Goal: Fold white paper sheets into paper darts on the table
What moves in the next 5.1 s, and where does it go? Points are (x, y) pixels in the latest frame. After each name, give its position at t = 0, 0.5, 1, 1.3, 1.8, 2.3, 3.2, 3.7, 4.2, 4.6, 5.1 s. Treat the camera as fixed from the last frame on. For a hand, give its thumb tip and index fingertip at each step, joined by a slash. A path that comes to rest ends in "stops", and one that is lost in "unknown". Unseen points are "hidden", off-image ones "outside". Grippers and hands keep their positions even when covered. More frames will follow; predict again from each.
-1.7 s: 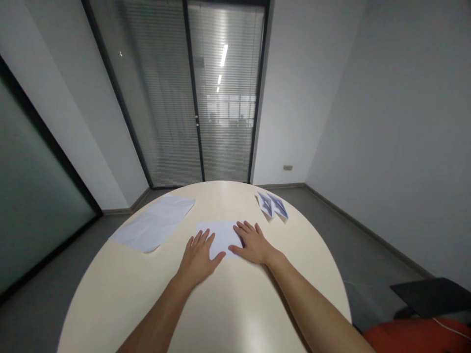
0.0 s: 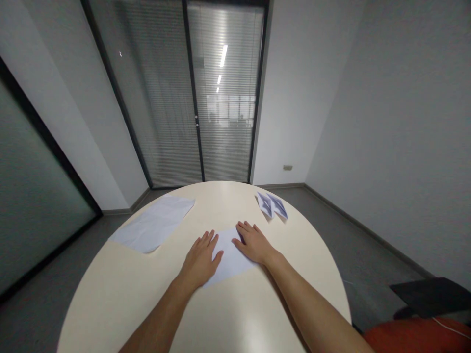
white paper sheet: (228, 255) (226, 247) (226, 243) (225, 243) (226, 242) (224, 242) (225, 242) (222, 237) (221, 236) stops
left hand: (220, 251)/(219, 237) (219, 248)/(220, 234) (220, 251)/(222, 238) (216, 251)/(221, 239) (217, 250)/(220, 238) (216, 250)/(220, 238) (224, 257)/(223, 240) (211, 244)/(212, 232) (221, 251)/(224, 244) (211, 244)/(214, 237) (219, 251)/(214, 236)
right hand: (234, 241)/(235, 226) (227, 251)/(227, 231) (226, 256)/(225, 232) (227, 265)/(227, 232) unknown

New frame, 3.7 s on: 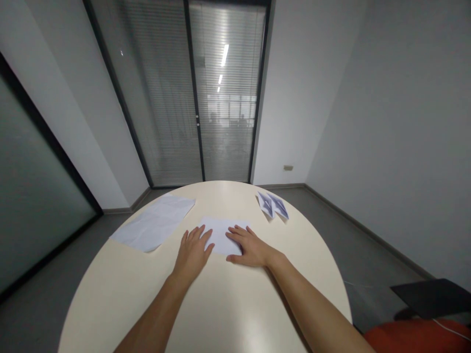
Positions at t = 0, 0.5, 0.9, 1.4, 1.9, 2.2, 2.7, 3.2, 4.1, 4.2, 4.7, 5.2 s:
left hand: (211, 243)/(212, 231) (220, 250)/(223, 243) (211, 243)/(213, 236) (218, 250)/(214, 236) (217, 249)/(211, 234) (213, 246)/(208, 233) (215, 247)/(209, 233) (216, 247)/(210, 233) (218, 251)/(220, 243) stops

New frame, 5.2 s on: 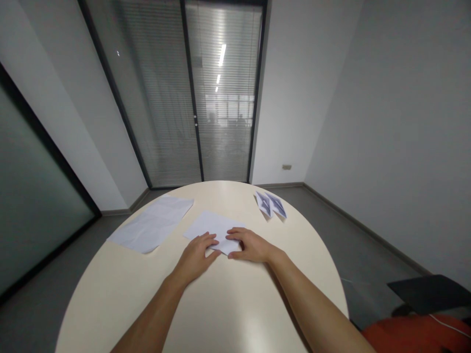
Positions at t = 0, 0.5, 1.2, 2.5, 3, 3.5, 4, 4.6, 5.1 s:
left hand: (218, 251)/(219, 244) (219, 250)/(220, 245) (218, 247)/(219, 246) (215, 245)/(219, 244) stops
right hand: (229, 260)/(225, 237) (229, 264)/(225, 239) (229, 258)/(225, 242) (228, 250)/(227, 244) (228, 247)/(228, 242) (229, 247)/(229, 241) (229, 245)/(230, 239) (231, 237)/(231, 238) (234, 234)/(232, 234)

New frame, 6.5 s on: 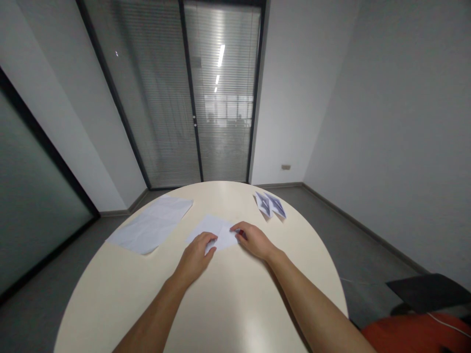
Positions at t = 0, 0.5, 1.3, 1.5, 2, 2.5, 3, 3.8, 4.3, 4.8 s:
white paper sheet: (216, 231) (215, 231) (216, 232) (216, 234) (217, 236) (216, 236) (218, 236) (219, 243) (221, 243) (223, 245)
left hand: (212, 248)/(217, 240) (212, 248)/(219, 238) (217, 249)/(222, 243) (219, 254)/(224, 249) (220, 260)/(228, 252) (220, 261)/(228, 252) (220, 255)/(226, 246) (216, 262)/(228, 250) (223, 272)/(228, 246) (226, 286)/(229, 244)
right hand: (239, 236)/(231, 231) (236, 240)/(228, 237) (236, 238)/(228, 237) (239, 233)/(233, 230) (232, 239)/(236, 223) (246, 230)/(244, 215) (228, 247)/(224, 235) (230, 253)/(226, 235) (233, 242)/(227, 236) (233, 241)/(227, 238)

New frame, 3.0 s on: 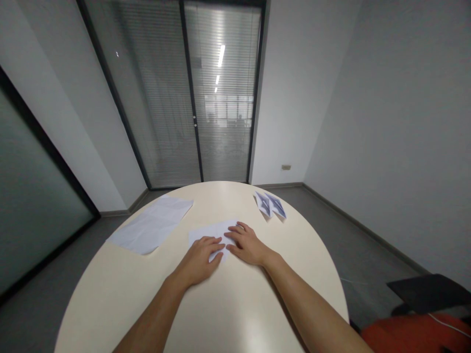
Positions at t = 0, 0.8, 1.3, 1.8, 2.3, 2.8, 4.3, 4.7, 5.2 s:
white paper sheet: (218, 236) (219, 243) (221, 243) (223, 245) (224, 240) (222, 233) stops
left hand: (220, 255)/(227, 246) (216, 262)/(228, 250) (223, 272)/(228, 246) (227, 286)/(230, 244) (226, 271)/(225, 250) (220, 249)/(221, 246) (211, 244)/(212, 237) (211, 244)/(216, 239) (220, 251)/(219, 239)
right hand: (228, 247)/(224, 235) (230, 253)/(226, 236) (234, 242)/(227, 236) (233, 241)/(227, 238) (237, 238)/(231, 235) (234, 239)/(235, 245) (231, 253)/(225, 243) stops

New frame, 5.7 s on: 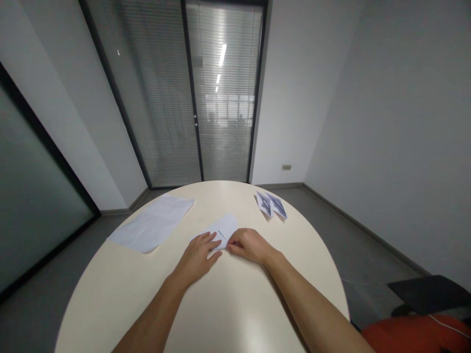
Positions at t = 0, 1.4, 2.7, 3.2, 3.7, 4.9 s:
white paper sheet: (222, 234) (224, 242) (225, 251) (225, 251) (227, 247) (224, 237)
left hand: (219, 252)/(222, 242) (219, 255)/(224, 251) (209, 247)/(220, 242) (224, 262)/(224, 240) (220, 255)/(226, 244) (217, 249)/(219, 246)
right hand: (230, 247)/(227, 248) (234, 243)/(227, 241) (231, 254)/(228, 249) (230, 256)/(223, 240) (232, 246)/(235, 227) (234, 243)/(230, 238)

